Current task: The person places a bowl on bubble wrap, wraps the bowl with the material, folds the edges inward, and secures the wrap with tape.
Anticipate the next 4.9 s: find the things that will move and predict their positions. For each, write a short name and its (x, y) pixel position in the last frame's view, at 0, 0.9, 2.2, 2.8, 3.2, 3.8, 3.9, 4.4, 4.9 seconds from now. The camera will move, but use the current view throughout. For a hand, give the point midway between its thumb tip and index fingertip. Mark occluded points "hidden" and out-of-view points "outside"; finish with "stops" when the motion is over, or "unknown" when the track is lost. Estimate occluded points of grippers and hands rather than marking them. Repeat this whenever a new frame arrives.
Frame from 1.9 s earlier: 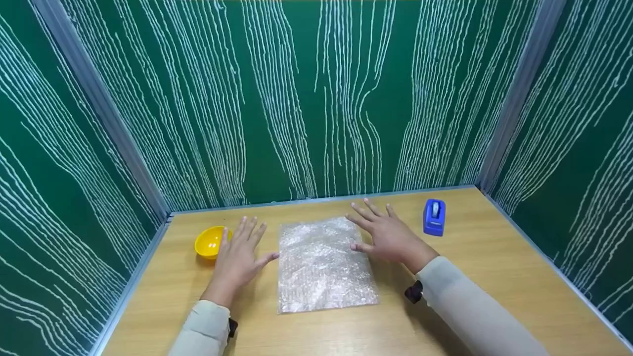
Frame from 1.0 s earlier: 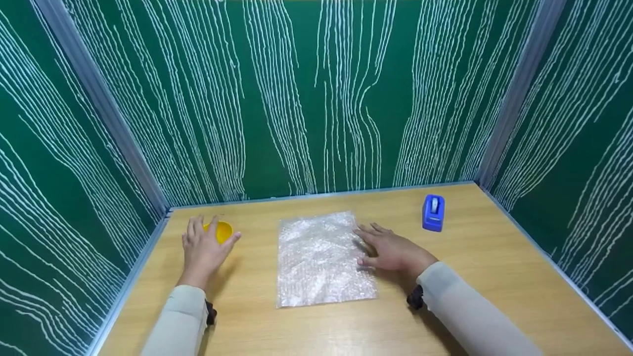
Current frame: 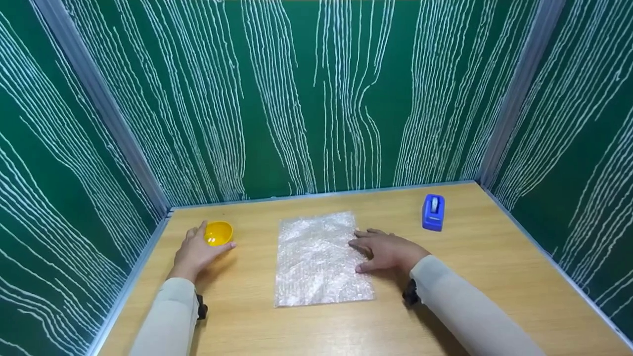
yellow bowl: (218, 235) (216, 236) (225, 236) (261, 228) (291, 230) (316, 240) (318, 241) (322, 245) (323, 246)
left hand: (232, 230) (227, 230) (240, 235) (276, 227) (304, 229) (331, 239) (333, 241) (337, 245) (339, 248)

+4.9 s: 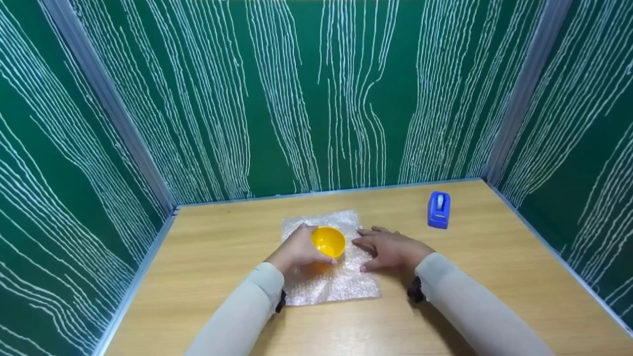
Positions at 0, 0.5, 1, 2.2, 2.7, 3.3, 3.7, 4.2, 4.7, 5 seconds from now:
left hand: (344, 245) (342, 248) (341, 247) (339, 246) (339, 247) (339, 247) (339, 245) (333, 235) (327, 227) (331, 230)
right hand: (369, 254) (370, 255) (370, 255) (386, 276) (380, 274) (373, 261) (368, 250) (352, 239) (349, 233) (347, 233)

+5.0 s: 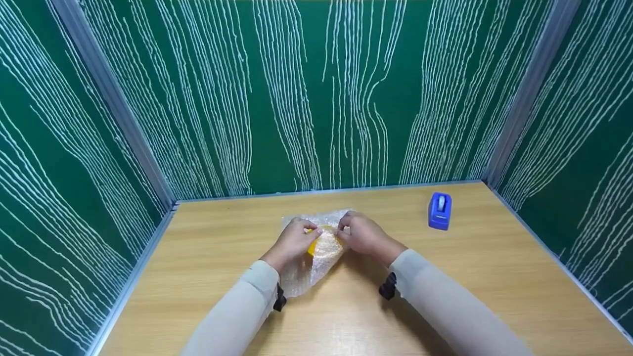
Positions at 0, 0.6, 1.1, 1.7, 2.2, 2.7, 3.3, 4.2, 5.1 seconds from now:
right hand: (349, 232) (355, 220) (370, 214) (372, 219) (371, 222) (373, 219) (365, 203) (350, 230) (348, 247)

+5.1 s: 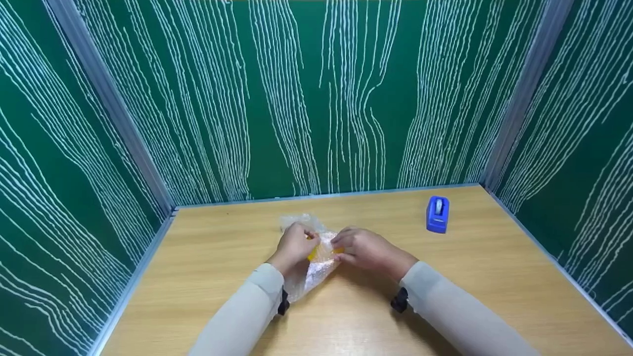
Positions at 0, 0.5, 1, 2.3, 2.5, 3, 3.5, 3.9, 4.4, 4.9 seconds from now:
left hand: (329, 239) (301, 227) (299, 229) (307, 222) (314, 222) (333, 237) (341, 246) (339, 246) (330, 247) (313, 261)

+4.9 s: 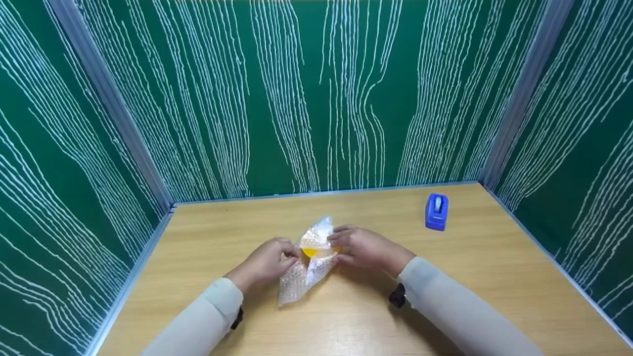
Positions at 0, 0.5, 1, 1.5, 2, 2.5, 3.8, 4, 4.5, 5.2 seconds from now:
bubble wrap sheet: (313, 257) (313, 257) (313, 257) (313, 257) (315, 255) (317, 253) (322, 247) stops
left hand: (313, 258) (305, 277) (300, 285) (297, 295) (300, 281) (309, 260) (328, 238) (327, 238) (322, 237) (331, 243)

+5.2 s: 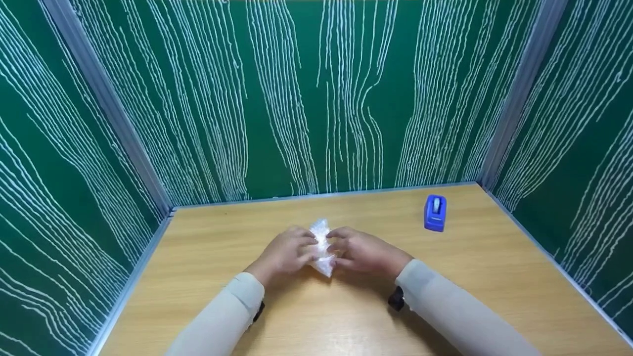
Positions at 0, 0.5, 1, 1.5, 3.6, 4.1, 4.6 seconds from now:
right hand: (342, 256) (345, 249) (381, 215) (432, 195) unknown

